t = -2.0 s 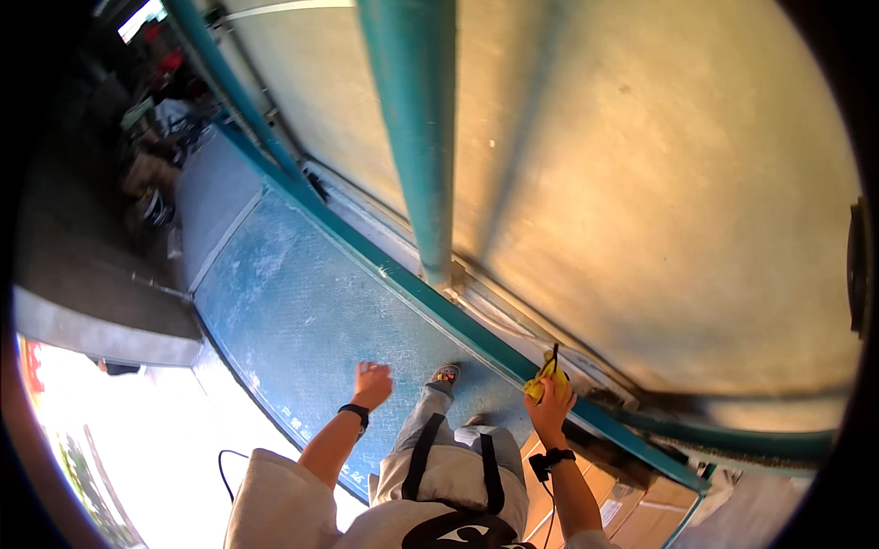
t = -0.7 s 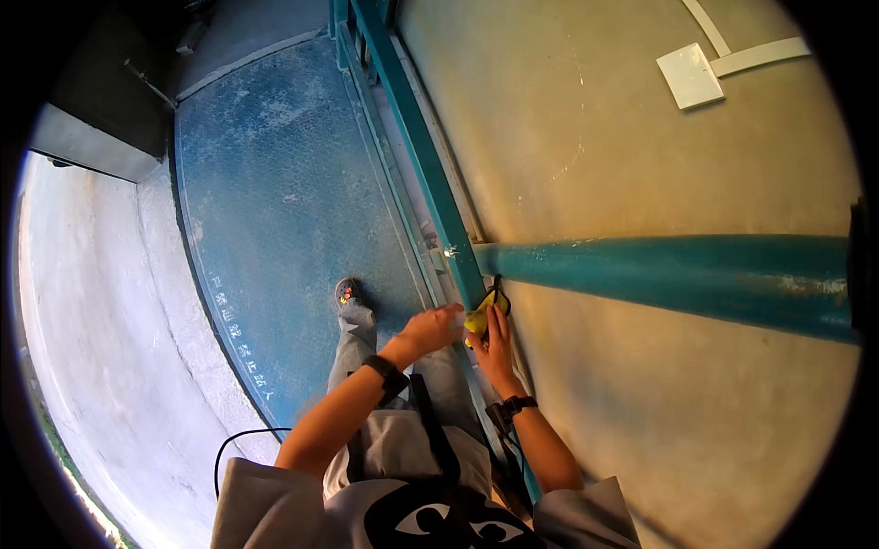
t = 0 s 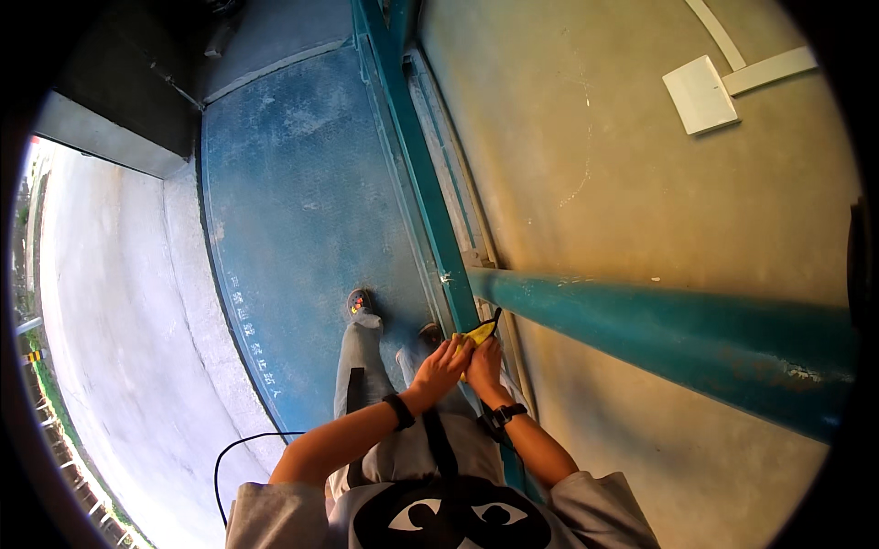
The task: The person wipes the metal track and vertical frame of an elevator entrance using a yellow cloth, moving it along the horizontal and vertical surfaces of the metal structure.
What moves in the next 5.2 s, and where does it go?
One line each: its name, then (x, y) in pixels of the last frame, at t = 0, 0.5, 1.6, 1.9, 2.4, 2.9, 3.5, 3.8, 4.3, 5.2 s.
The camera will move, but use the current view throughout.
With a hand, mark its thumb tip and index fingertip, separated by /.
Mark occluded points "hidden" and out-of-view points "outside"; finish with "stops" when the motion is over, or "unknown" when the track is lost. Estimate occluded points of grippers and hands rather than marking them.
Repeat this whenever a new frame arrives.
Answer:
yellow cloth with dark backing: (479, 335) (469, 292) (394, 80) (379, 42) (392, 91) (358, 239) (273, 341) (188, 336) (267, 374) (291, 413)
left hand: (457, 364)/(470, 344) (436, 319)/(453, 300) (372, 91)/(380, 75) (360, 56)/(371, 39) (324, 82)/(329, 87) (231, 145)/(226, 151) (330, 146)/(336, 149) (301, 179)/(298, 175) (369, 243)/(368, 236) (486, 393)/(503, 392)
right hand: (464, 351)/(484, 336) (453, 304)/(473, 295) (390, 100)/(405, 87) (371, 61)/(393, 46) (389, 107)/(406, 76) (353, 248)/(365, 254) (261, 333)/(267, 347) (190, 334)/(188, 340) (259, 372)/(255, 378) (291, 413)/(287, 418)

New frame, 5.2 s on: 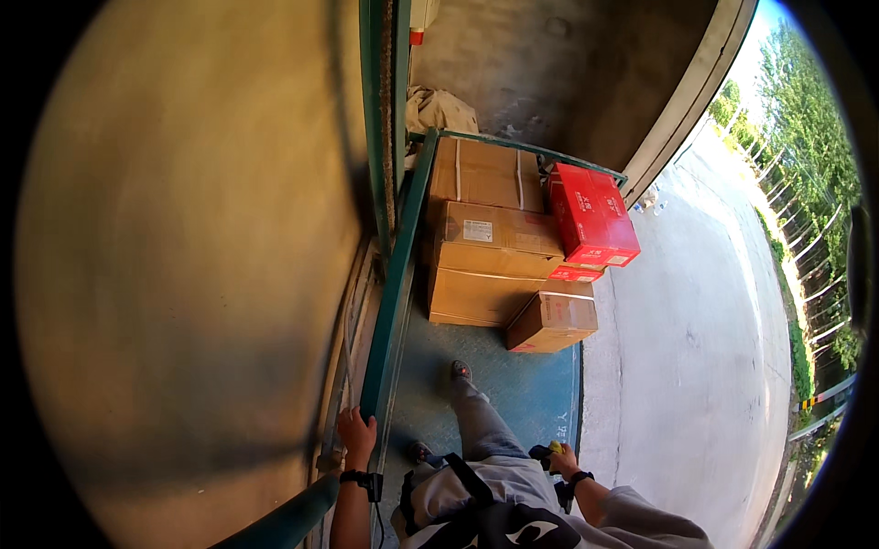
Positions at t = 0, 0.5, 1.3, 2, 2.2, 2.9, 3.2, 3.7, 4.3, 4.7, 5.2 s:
yellow cloth with dark backing: (548, 452) (454, 270) (432, 139) (417, 176) (422, 148) (404, 221) (414, 189) (425, 149) (430, 131) (427, 147) (409, 218)
left hand: (370, 419)/(356, 408) (395, 330)/(388, 321) (368, 273)/(369, 288) (373, 275)/(380, 285) (373, 276)/(381, 287) (377, 269)/(384, 279) (377, 273)/(384, 282) (373, 300)/(378, 310) (375, 297)/(382, 306) (375, 296)/(379, 300) (368, 282)/(377, 290)
right hand: (547, 455)/(555, 445) (455, 271)/(459, 260) (427, 151)/(429, 141) (421, 184)/(415, 180) (424, 156)/(416, 150) (409, 232)/(405, 222) (417, 197)/(415, 191) (429, 156)/(428, 149) (431, 135)/(432, 132) (429, 150)/(428, 146) (416, 225)/(413, 218)

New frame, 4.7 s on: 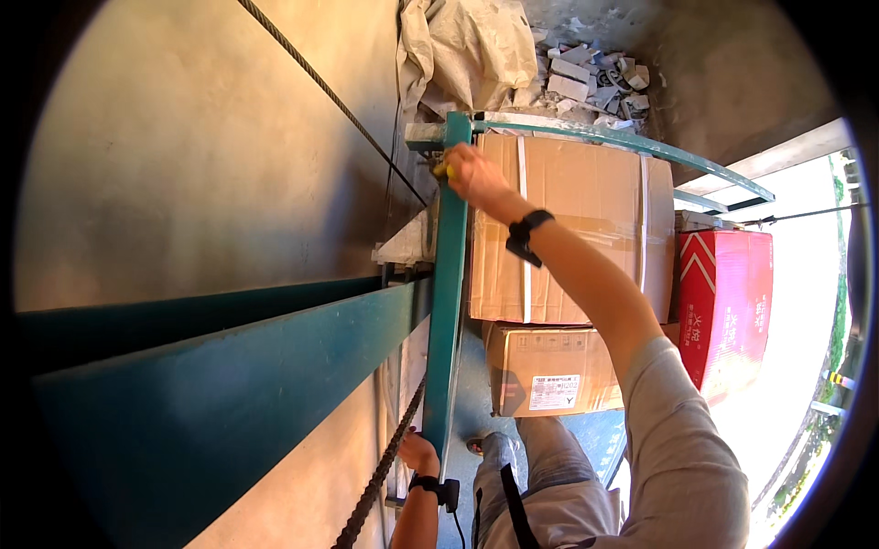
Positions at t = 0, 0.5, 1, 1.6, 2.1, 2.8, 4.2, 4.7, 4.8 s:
yellow cloth with dark backing: (446, 169) (433, 377) (655, 440) (683, 397) (657, 383) (745, 204) (556, 124) (513, 113) (571, 128)
left hand: (408, 434)/(415, 430) (396, 419)/(410, 418) (449, 442)/(450, 433) (660, 434)/(678, 418) (658, 379)/(669, 368) (460, 175)/(440, 151) stops
right hand: (453, 177)/(449, 165) (447, 388)/(441, 372) (673, 424)/(663, 418) (683, 401)/(685, 374) (665, 384)/(654, 375) (751, 201)/(752, 200) (531, 138)/(535, 121) (517, 138)/(509, 122) (583, 148)/(572, 124)

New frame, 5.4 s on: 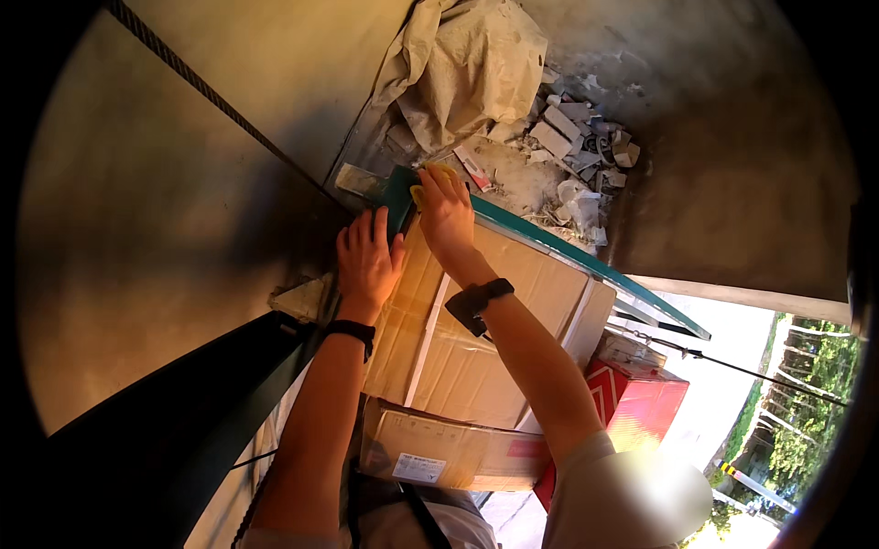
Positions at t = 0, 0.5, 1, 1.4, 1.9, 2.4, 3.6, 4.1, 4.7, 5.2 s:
yellow cloth with dark backing: (434, 183) (524, 231) (412, 183) (467, 207) (661, 308) (674, 319) (627, 286) (583, 276) (454, 233) (329, 316)
left hand: (396, 236)/(383, 209) (394, 236)/(379, 209) (397, 240)/(382, 212) (386, 237)/(373, 209) (386, 234)/(373, 206) (360, 229)/(345, 198) (380, 235)/(363, 204) (394, 239)/(376, 208) (405, 354)/(398, 326) (345, 404)/(336, 383)
right hand: (430, 196)/(427, 172) (532, 246)/(542, 212) (427, 184)/(429, 173) (492, 223)/(490, 202) (670, 322)/(676, 303) (691, 330)/(697, 320) (638, 307)/(642, 304) (577, 273)/(586, 271) (438, 288)/(444, 260) (344, 338)/(340, 311)

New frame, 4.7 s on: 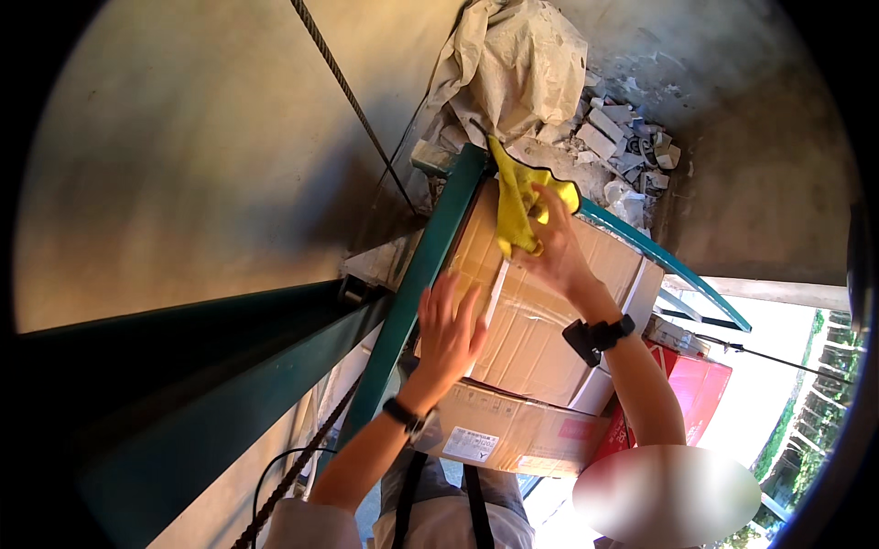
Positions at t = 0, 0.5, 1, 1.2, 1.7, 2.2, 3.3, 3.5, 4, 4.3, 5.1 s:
yellow cloth with dark backing: (525, 199) (399, 279) (378, 263) (336, 253) (386, 260) (375, 267) (351, 260) (342, 248) (366, 237) (347, 257) (390, 263)
left hand: (472, 318)/(468, 289) (403, 373)/(397, 349) (406, 376)/(399, 349) (404, 374)/(397, 350) stops
right hand: (509, 249)/(515, 223) (412, 302)/(411, 274) (369, 281)/(365, 269) (343, 270)/(332, 258) (394, 264)/(386, 256) (377, 296)/(375, 291) (349, 273)/(345, 269) (336, 264)/(332, 261) (372, 226)/(370, 220) (341, 273)/(336, 268) (401, 281)/(401, 279)

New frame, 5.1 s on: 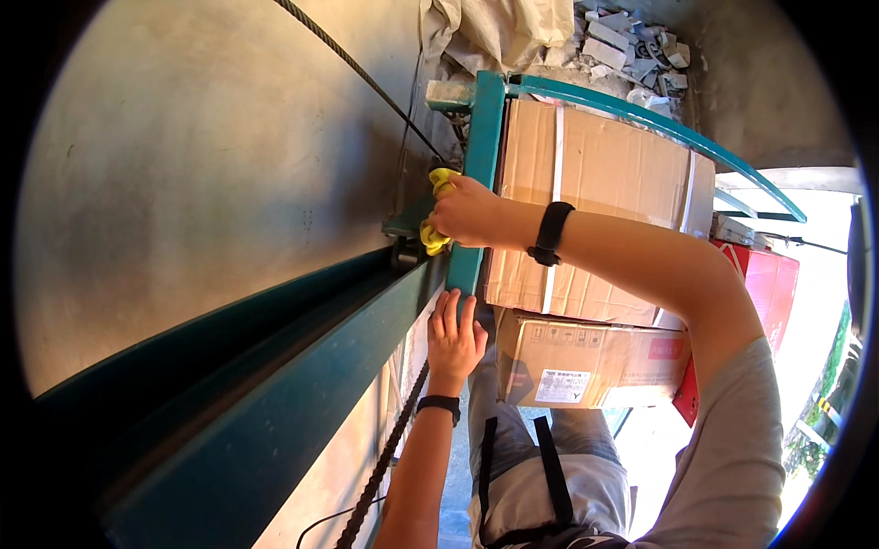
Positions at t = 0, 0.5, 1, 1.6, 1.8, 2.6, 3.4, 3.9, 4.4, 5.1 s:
yellow cloth with dark backing: (437, 213) (449, 176) (448, 165) (468, 97) (464, 104) (461, 94) (419, 101) (461, 156) (457, 226) (462, 279)
left hand: (476, 325)/(472, 298) (476, 323)/(473, 297) (474, 325)/(469, 298) (477, 326)/(472, 301) (475, 327)/(470, 302) (466, 325)/(462, 299) (473, 325)/(470, 296) (477, 320)/(471, 291) (475, 319)/(473, 292) (492, 435)/(492, 428)
right hand: (454, 228)/(453, 226) (463, 206)/(451, 194) (460, 180)/(449, 172) (488, 119)/(466, 93) (484, 132)/(457, 110) (472, 109)/(458, 88) (428, 101)/(418, 100) (475, 176)/(458, 169) (471, 260)/(455, 250) (480, 257)/(465, 264)

